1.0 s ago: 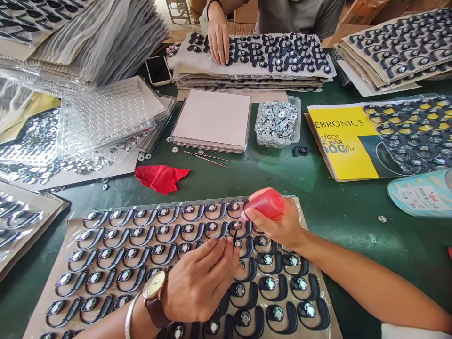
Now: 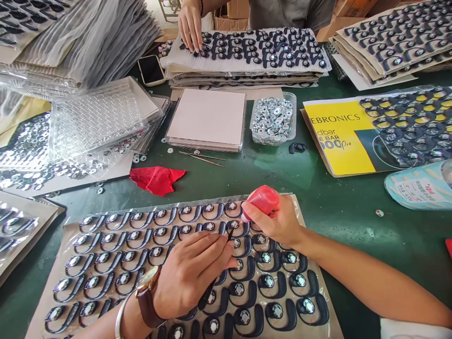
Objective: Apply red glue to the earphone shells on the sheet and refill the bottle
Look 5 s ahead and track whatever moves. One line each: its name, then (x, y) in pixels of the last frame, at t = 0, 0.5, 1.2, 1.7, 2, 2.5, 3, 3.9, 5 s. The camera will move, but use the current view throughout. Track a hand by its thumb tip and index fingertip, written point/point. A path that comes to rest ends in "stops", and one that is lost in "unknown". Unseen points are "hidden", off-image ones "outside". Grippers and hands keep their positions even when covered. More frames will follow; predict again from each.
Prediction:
red glue squeeze bottle: (261, 202) (261, 207) (260, 228) (264, 223) (260, 222) (265, 220) (261, 226) (263, 253) (267, 243)
black tweezers: (230, 236) (194, 264) (233, 260) (234, 260) (234, 260) (231, 262) (210, 288) (239, 290) (236, 293)
left hand: (232, 263)/(238, 249) (221, 247)/(232, 239) (235, 305)/(241, 282) (234, 305)/(240, 282) (234, 306)/(241, 282) (233, 296)/(239, 276) (223, 280)/(236, 269) (244, 337)/(248, 311) (240, 334)/(247, 311)
right hand: (244, 205)/(250, 213) (241, 220)/(246, 215) (240, 244)/(244, 234) (243, 232)/(247, 228) (239, 233)/(245, 231) (247, 227)/(253, 231) (240, 238)/(245, 236) (243, 272)/(247, 262) (245, 254)/(250, 252)

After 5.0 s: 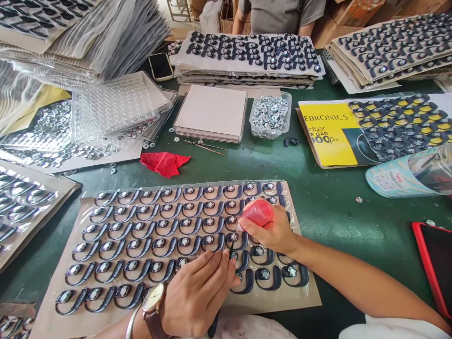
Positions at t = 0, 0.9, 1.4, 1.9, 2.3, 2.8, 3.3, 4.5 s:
red glue squeeze bottle: (258, 214) (259, 215) (253, 224) (262, 238) (256, 246) (264, 243) (258, 241) (260, 241)
black tweezers: (230, 253) (218, 273) (198, 279) (219, 312) (225, 311) (225, 314) (222, 314) (201, 314)
left hand: (232, 282)/(238, 265) (230, 271)/(237, 261) (222, 262)/(232, 256) (234, 307)/(237, 290) (237, 311)/(240, 294) (236, 308)/(239, 292) (234, 303)/(239, 290) (225, 291)/(237, 286)
right hand: (239, 221)/(243, 222) (242, 223)/(246, 228) (236, 240)/(240, 229) (243, 250)/(246, 244) (237, 262)/(242, 250) (244, 251)/(248, 249) (239, 252)/(243, 247) (242, 253)/(246, 255)

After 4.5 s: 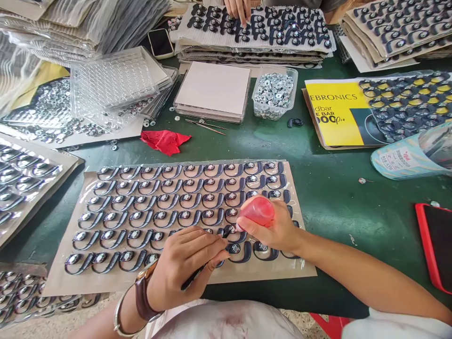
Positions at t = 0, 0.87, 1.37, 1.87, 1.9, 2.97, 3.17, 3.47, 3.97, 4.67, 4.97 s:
red glue squeeze bottle: (256, 212) (254, 221) (289, 190) (342, 161) (332, 162) (319, 163) stops
black tweezers: (197, 271) (190, 241) (164, 264) (205, 275) (216, 263) (219, 241) (218, 241) (221, 241) (222, 241) (219, 246) (219, 246)
red cloth rag: (165, 141) (165, 141) (165, 141) (165, 141) (165, 141) (165, 141) (165, 141) (165, 141) (159, 142) (235, 229) (252, 233)
left hand: (220, 254)/(232, 249) (216, 236)/(222, 237) (192, 251)/(203, 241) (204, 250)/(219, 240) (207, 245)/(222, 236) (216, 236)/(223, 231) (218, 236)/(222, 232) (217, 236)/(223, 232) (218, 240)/(222, 233) (211, 236)/(223, 235) (211, 237)/(225, 237)
right hand: (238, 220)/(243, 225) (234, 235)/(239, 221) (282, 191)/(271, 192) (320, 159)/(318, 160) (322, 158)/(324, 157) (242, 242)/(235, 231) (243, 240)/(235, 234) (246, 244)/(238, 234) (160, 149)/(164, 140) (244, 233)/(230, 234) (261, 235)/(247, 239)

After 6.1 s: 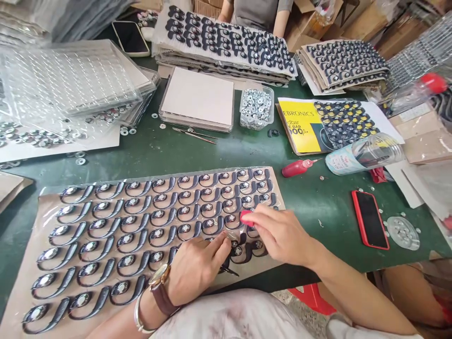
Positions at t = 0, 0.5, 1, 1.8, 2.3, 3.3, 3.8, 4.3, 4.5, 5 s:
red glue squeeze bottle: (297, 168) (297, 168) (297, 168) (297, 168) (297, 168) (297, 168) (297, 168) (297, 168) (297, 168) (281, 170)
black tweezers: (228, 269) (231, 274) (233, 272) (230, 267) (227, 232) (220, 220) (223, 224) (216, 265) (211, 287) outside
red cloth rag: (246, 218) (232, 218) (237, 215) (238, 214) (238, 210) (237, 225) (236, 222) (307, 201) (309, 202) (314, 206)
left hand: (223, 249)/(230, 242) (222, 253)/(231, 251) (227, 254)/(231, 250) (209, 257)/(231, 234) (224, 226)/(229, 220) (217, 220)/(228, 213) (216, 220)/(227, 212) (217, 230)/(226, 224) (219, 232)/(227, 230) outside/(205, 329)
right hand: (254, 226)/(243, 221) (244, 224)/(234, 220) (250, 220)/(237, 218) (248, 222)/(237, 216) (248, 218)/(238, 211) (247, 230)/(235, 231) (247, 229)/(239, 232) (308, 213)/(306, 202) (308, 200)/(288, 182) (282, 171)/(278, 166)

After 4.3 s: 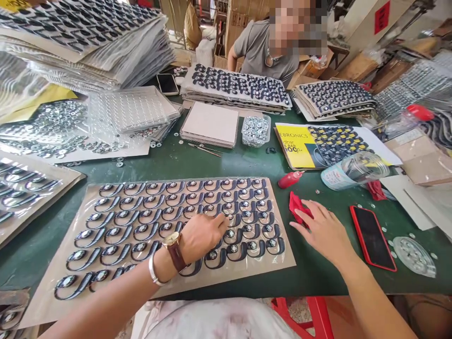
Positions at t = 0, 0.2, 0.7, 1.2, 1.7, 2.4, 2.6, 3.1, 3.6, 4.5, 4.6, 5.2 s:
red glue squeeze bottle: (290, 179) (290, 179) (273, 178) (342, 214) (257, 227) (254, 235) (253, 236) (254, 235) (256, 230) (259, 230) (259, 231) (257, 236)
black tweezers: (212, 253) (206, 269) (183, 336) (219, 291) (225, 286) (237, 267) (237, 267) (238, 266) (238, 265) (232, 283) (228, 285) (209, 271)
red cloth rag: (299, 208) (300, 210) (305, 215) stops
left hand: (216, 226)/(225, 223) (217, 227)/(224, 227) (174, 312)/(197, 289) (216, 306)/(228, 292) (225, 299)/(232, 279) (242, 294)/(243, 280) (243, 294)/(243, 279) (245, 290)/(244, 278) (244, 290)/(243, 278) (236, 281)/(242, 273) (232, 278)/(241, 273) (221, 260)/(229, 262)
right hand: (301, 220)/(299, 209) (296, 204)/(278, 187) (273, 178)/(271, 174) (329, 206)/(326, 208) (246, 223)/(246, 227) (238, 244)/(244, 242) (239, 244)/(244, 248) (239, 244)/(245, 244) (240, 236)/(247, 241) (243, 235)/(251, 242) (242, 236)/(249, 243) (240, 247)/(246, 245)

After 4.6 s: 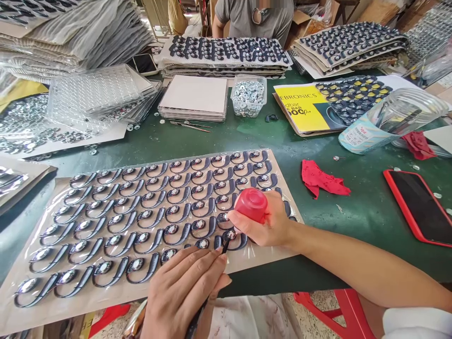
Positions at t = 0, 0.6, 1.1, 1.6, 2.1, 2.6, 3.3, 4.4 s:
red glue squeeze bottle: (251, 206) (248, 213) (327, 168) (280, 191) (245, 220) (246, 217) (250, 213) (248, 237)
black tweezers: (210, 284) (182, 267) outside (204, 295) (220, 264) (221, 262) (220, 261) (171, 262)
brown sheet of earphone shells: (163, 214) (163, 214) (161, 217) (135, 213) stops
left hand: (217, 274)/(230, 266) (201, 250)/(213, 252) (144, 325)/(166, 309) (209, 311)/(221, 288) (223, 299)/(223, 282) (225, 297)/(225, 281) (222, 294)/(224, 278) (192, 247)/(202, 251)
right hand: (228, 217)/(241, 225) (225, 231)/(236, 228) (330, 144)/(313, 165) (277, 177)/(268, 199) (224, 241)/(232, 230) (225, 229)/(234, 230) (230, 225)/(237, 228) (221, 265)/(227, 232)

